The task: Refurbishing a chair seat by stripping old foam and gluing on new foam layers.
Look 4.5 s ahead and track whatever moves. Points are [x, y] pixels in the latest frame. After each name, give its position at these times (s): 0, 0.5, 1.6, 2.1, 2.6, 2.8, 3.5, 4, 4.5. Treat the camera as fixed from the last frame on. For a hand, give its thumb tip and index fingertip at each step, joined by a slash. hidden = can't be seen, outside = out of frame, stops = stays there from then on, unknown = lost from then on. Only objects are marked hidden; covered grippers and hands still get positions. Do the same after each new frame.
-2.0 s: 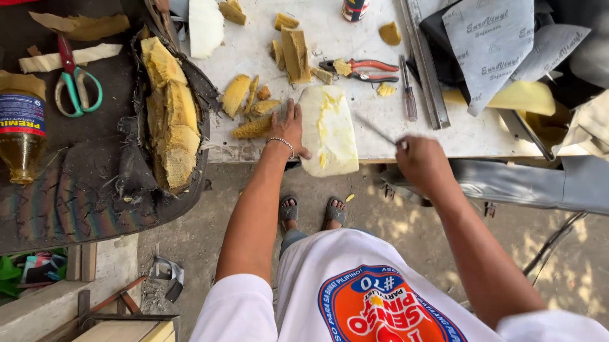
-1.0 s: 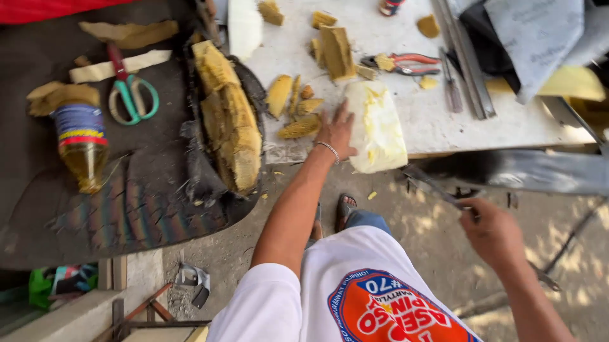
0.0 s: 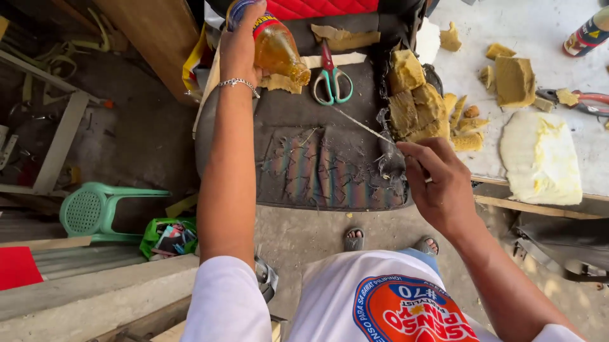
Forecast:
long thin metal blade: [381, 136] [371, 101] [381, 118] [367, 118] [375, 130] [398, 117] [565, 159] [549, 168] [599, 223]
amber glue bottle with blue Premium label: [270, 42] [268, 41] [283, 36] [279, 33] [278, 34] [292, 54] [299, 102] stops
left hand: [263, 9]/[253, 27] [250, 15]/[236, 29] [268, 11]/[255, 18] [263, 10]/[239, 10] [249, 11]/[248, 12] [272, 25]/[264, 49] [504, 151]/[498, 126] [516, 174]/[507, 147] [518, 171]/[508, 145]
right hand: [413, 161]/[400, 150] [386, 121]/[373, 103] [400, 134]/[389, 119] [383, 133]/[373, 122] [390, 154]/[382, 137] [417, 157]/[414, 141] [580, 177]/[576, 165] [578, 193]/[563, 185] outside/[605, 233]

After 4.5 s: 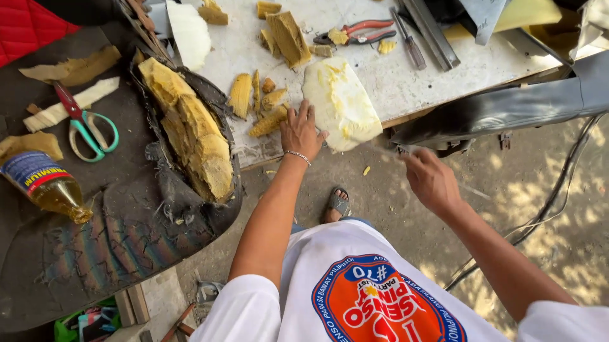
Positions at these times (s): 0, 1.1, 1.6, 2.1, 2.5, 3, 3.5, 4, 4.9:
pale yellow foam sheet: [341, 104] [336, 103] [340, 104] [340, 98] [340, 95] [342, 100] [344, 111] [342, 109] [345, 115]
long thin metal blade: [395, 155] [351, 103] [353, 105] [352, 113] [393, 127] [385, 101] [365, 83] [354, 92] [414, 180]
left hand: [327, 133]/[311, 110] [321, 133]/[308, 110] [326, 132]/[309, 110] [332, 129]/[312, 112] [335, 129]/[313, 114] [329, 132]/[314, 119] [325, 144]/[316, 119] [330, 135]/[317, 125] [338, 136]/[318, 118]
right hand: [409, 168]/[401, 162] [374, 129]/[367, 123] [380, 126]/[370, 121] [376, 134]/[369, 127] [418, 144]/[410, 135] [403, 117]/[393, 114] [380, 86]/[374, 84] [382, 111]/[376, 106] [432, 180]/[420, 173]

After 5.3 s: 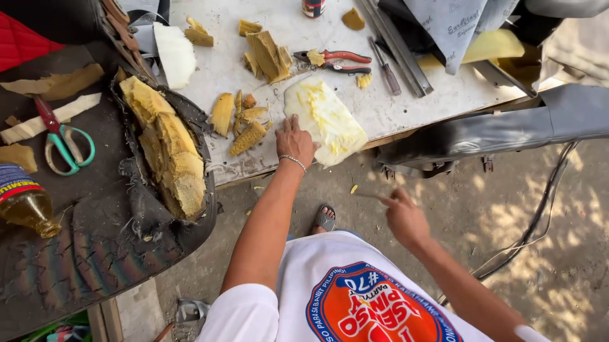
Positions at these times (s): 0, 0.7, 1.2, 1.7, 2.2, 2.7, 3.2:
pale yellow foam sheet: [324, 121] [326, 116] [256, 113] [113, 140] [4, 243] [86, 150] [80, 183]
long thin metal blade: [373, 197] [367, 129] [363, 80] [348, 87] stops
left hand: [319, 142]/[302, 137] [313, 162]/[317, 134] [211, 137]/[214, 135] [40, 164]/[56, 167] outside outside outside
right hand: [387, 201]/[378, 195] [415, 142]/[412, 135] [369, 89]/[366, 83] [296, 116]/[295, 97] [58, 255]/[77, 243] [82, 141]/[97, 123] [95, 162]/[99, 150]

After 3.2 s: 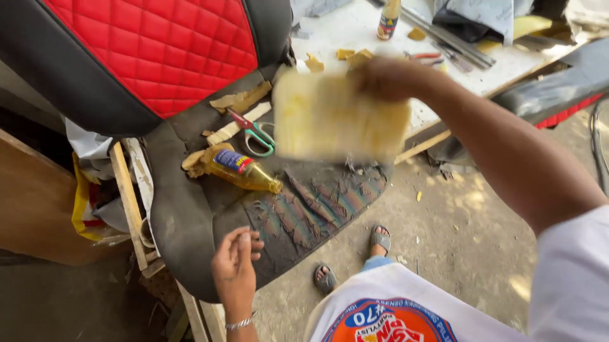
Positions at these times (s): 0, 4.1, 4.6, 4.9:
pale yellow foam sheet: [341, 116] [382, 107] [357, 88] [410, 78]
right hand: [373, 82]/[367, 80] [384, 79]/[389, 76] [381, 72]/[384, 70] [393, 61]/[420, 67]

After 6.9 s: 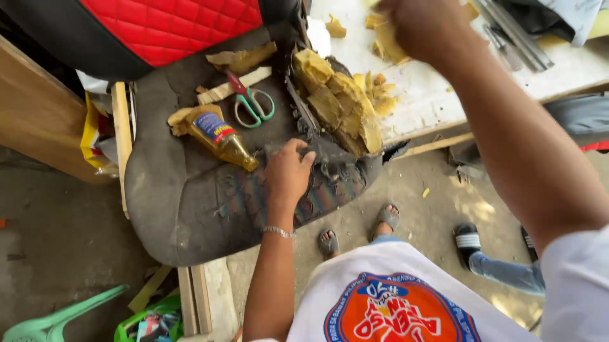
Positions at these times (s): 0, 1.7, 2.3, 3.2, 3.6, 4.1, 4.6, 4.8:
pale yellow foam sheet: hidden [346, 73] [363, 63] [389, 47] [349, 100] [354, 79] [370, 4] [387, 17]
left hand: [314, 154]/[309, 151] [324, 136]/[309, 121] [313, 140]/[317, 135] [321, 139]/[312, 130] [319, 129]/[316, 99] [319, 136]/[312, 145] [328, 131]/[311, 132] [324, 104]/[300, 117]
right hand: [383, 41]/[359, 45] [345, 84]/[342, 81] [381, 43]/[379, 39] [410, 49]/[400, 52] [368, 78]/[360, 73] [395, 70]/[372, 59] outside outside

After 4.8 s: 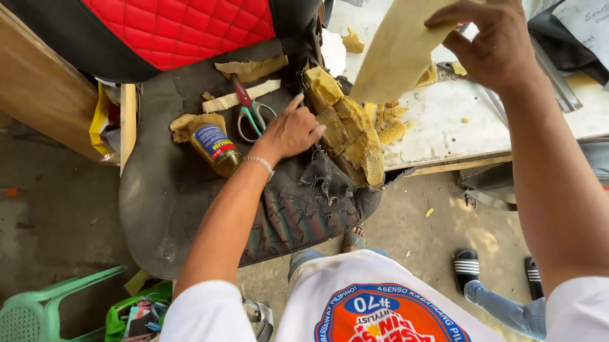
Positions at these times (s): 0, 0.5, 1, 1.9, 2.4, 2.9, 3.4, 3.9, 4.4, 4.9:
pale yellow foam sheet: [400, 49] [404, 60] [474, 46] [580, 71] [555, 87] [499, 91] [466, 131] [380, 128] [415, 75] [349, 111]
left hand: [327, 126]/[301, 136] [304, 117]/[298, 110] [319, 30]/[313, 46] [417, 61]/[436, 34] [390, 72]/[393, 75] [377, 65]/[399, 61] [338, 77]/[327, 87] [309, 125]/[309, 125] [299, 137]/[325, 112] [286, 126]/[291, 130]
right hand: [442, 31]/[432, 22] [447, 48]/[448, 36] [530, 31]/[531, 14] outside [607, 82]/outside [569, 96]/[544, 82] [518, 123]/[498, 123] [421, 133]/[405, 122] [437, 86]/[449, 62] [352, 92]/[348, 78]

